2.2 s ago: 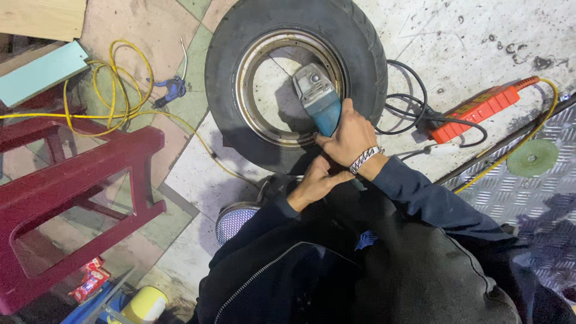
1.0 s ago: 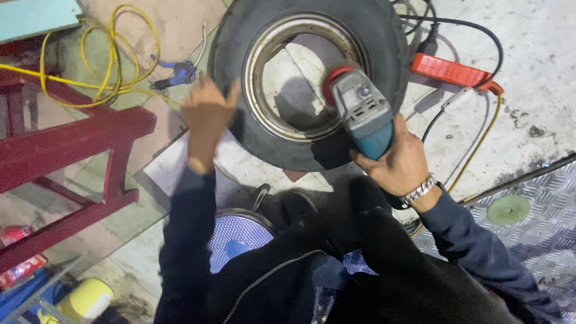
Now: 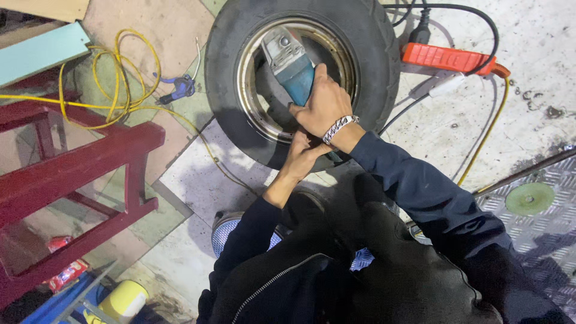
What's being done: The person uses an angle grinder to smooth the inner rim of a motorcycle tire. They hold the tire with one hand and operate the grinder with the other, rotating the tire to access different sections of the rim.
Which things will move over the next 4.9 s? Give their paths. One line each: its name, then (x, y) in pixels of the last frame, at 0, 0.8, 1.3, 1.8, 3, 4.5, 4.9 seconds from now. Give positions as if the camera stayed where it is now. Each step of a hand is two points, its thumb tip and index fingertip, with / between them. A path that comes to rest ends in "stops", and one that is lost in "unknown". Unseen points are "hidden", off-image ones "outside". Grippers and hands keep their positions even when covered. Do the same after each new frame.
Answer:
teal angle grinder: (299, 79) (329, 90) (335, 124) (328, 103) (325, 115) (303, 73) (315, 77)
left hand: (340, 143)/(331, 117) (353, 159)/(349, 130) (361, 190)/(358, 161) (354, 169)/(350, 143) (351, 181)/(347, 157) (330, 146)/(326, 127) (336, 152)/(331, 132)
right hand: (291, 109)/(316, 82) (316, 118)/(346, 92) (326, 150)/(353, 126) (316, 129)/(344, 108) (320, 141)/(347, 120) (296, 105)/(322, 80) (302, 106)/(332, 83)

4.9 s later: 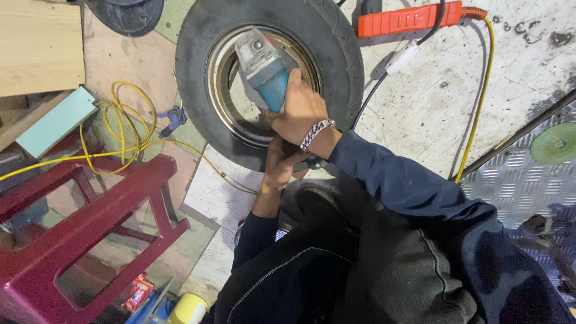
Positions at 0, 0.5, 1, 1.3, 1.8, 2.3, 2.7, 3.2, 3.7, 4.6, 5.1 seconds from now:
teal angle grinder: (272, 83) (243, 86) (250, 81) (260, 78) (255, 81) (258, 81) (233, 104) (240, 92) (246, 84) (281, 92) (315, 107)
left hand: (313, 149)/(305, 129) (292, 143)/(285, 128) (298, 143)/(291, 124) (304, 146)/(296, 128) (303, 145)/(294, 126) (303, 145)/(296, 125) (289, 150)/(279, 128) (294, 144)/(288, 130) (295, 142)/(286, 123) (263, 157)/(257, 152) (241, 146)/(211, 139)
right hand: (267, 113)/(291, 83) (245, 116)/(263, 84) (252, 112)/(272, 82) (260, 111)/(280, 82) (258, 112)/(276, 82) (260, 112)/(279, 80) (243, 129)/(251, 101) (246, 121)/(258, 92) (248, 117)/(264, 87) (278, 118)/(294, 84) (304, 132)/(322, 92)

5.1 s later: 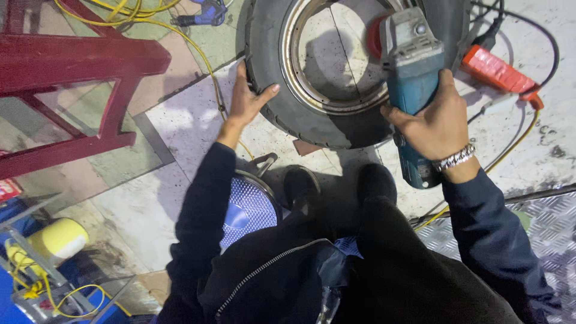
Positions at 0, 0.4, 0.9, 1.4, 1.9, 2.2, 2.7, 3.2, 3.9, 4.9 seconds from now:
teal angle grinder: (414, 92) (371, 74) (353, 93) (356, 79) (344, 69) (346, 58) (357, 73) (356, 52) (364, 50) (382, 41)
left hand: (281, 87)/(248, 59) (359, 169)/(360, 138) (407, 153)/(402, 131) (405, 136)/(405, 118) (386, 128)/(387, 110) (385, 118)/(387, 104) (396, 128)/(396, 114) (390, 118)/(386, 101) (396, 114)/(392, 96) (412, 108)/(410, 91)
right hand: (387, 108)/(427, 82) (353, 104)/(384, 69) (340, 119)/(363, 84) (336, 108)/(358, 73) (334, 100)/(356, 63) (333, 88)/(356, 52) (339, 98)/(364, 68) (337, 80)/(366, 49) (347, 75)/(377, 47) (364, 69)/(392, 43)

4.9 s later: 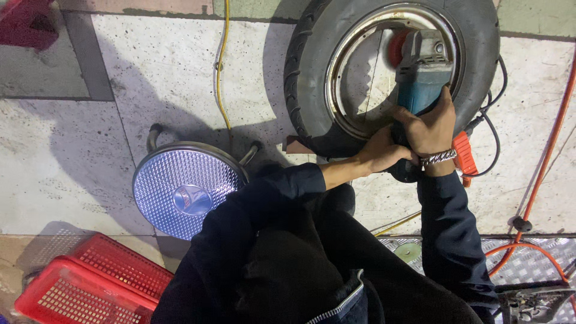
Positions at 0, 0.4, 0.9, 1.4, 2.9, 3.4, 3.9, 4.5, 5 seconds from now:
teal angle grinder: (421, 92) (430, 97) (409, 89) (377, 104) (492, 200) (529, 211) (573, 224) (334, 134) (350, 117)
black motorcycle tire with metal rim: (392, 66) (392, 66) (392, 66) (392, 66) hidden (310, 59) (371, 93) stops
left hand: (420, 159)/(417, 142) (422, 162)/(420, 145) (408, 158)/(409, 141) (386, 170)/(388, 147) unknown
right hand: (397, 108)/(427, 98) (403, 111)/(435, 103) (383, 106)/(417, 94) (362, 125)/(392, 105) (461, 201)/(498, 192) unknown

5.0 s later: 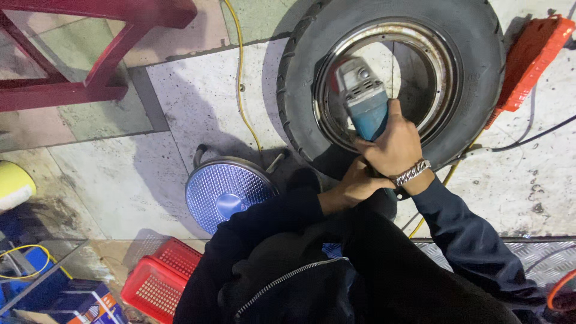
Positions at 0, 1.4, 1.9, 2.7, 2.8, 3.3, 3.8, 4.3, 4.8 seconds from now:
teal angle grinder: (369, 113) (409, 97) (409, 100) (399, 94) (399, 93) (398, 92) (393, 96) (386, 101) (381, 104)
left hand: (396, 187)/(397, 159) (416, 176)/(417, 152) (411, 177)/(412, 155) (413, 171)/(414, 150) (413, 170)/(414, 151) (410, 172)/(412, 150) (406, 176)/(407, 154) (404, 176)/(408, 156) (402, 178)/(405, 160)
right hand: (358, 140)/(387, 108) (383, 121)/(423, 96) (384, 120)/(425, 100) (378, 117)/(414, 92) (376, 118)/(415, 94) (374, 117)/(415, 90) (370, 120)/(407, 94) (364, 124)/(403, 96) (361, 130)/(394, 105)

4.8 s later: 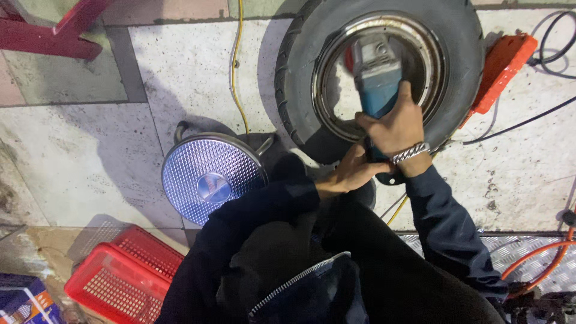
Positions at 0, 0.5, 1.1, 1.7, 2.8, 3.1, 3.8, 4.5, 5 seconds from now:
teal angle grinder: (379, 93) (378, 95) (370, 91) (414, 109) (456, 157) (494, 182) (545, 218) (512, 189) (366, 87)
black motorcycle tire with metal rim: (380, 74) (380, 74) (380, 74) (380, 74) (380, 74) (369, 76) (437, 50) (383, 61) (397, 62)
left hand: (391, 166)/(393, 150) (397, 169)/(401, 150) (387, 167)/(390, 146) (401, 181)/(410, 158) (351, 120)/(349, 112) (308, 55)/(295, 45) (418, 96)/outside (357, 149)/(381, 144) (372, 166)/(375, 152)
right hand: (359, 115)/(391, 94) (360, 119)/(392, 98) (355, 114)/(385, 93) (393, 124)/(426, 114) (423, 165)/(462, 150) (461, 180)/(501, 172) (517, 207)/(541, 212) (478, 185)/(517, 175) (355, 112)/(388, 88)

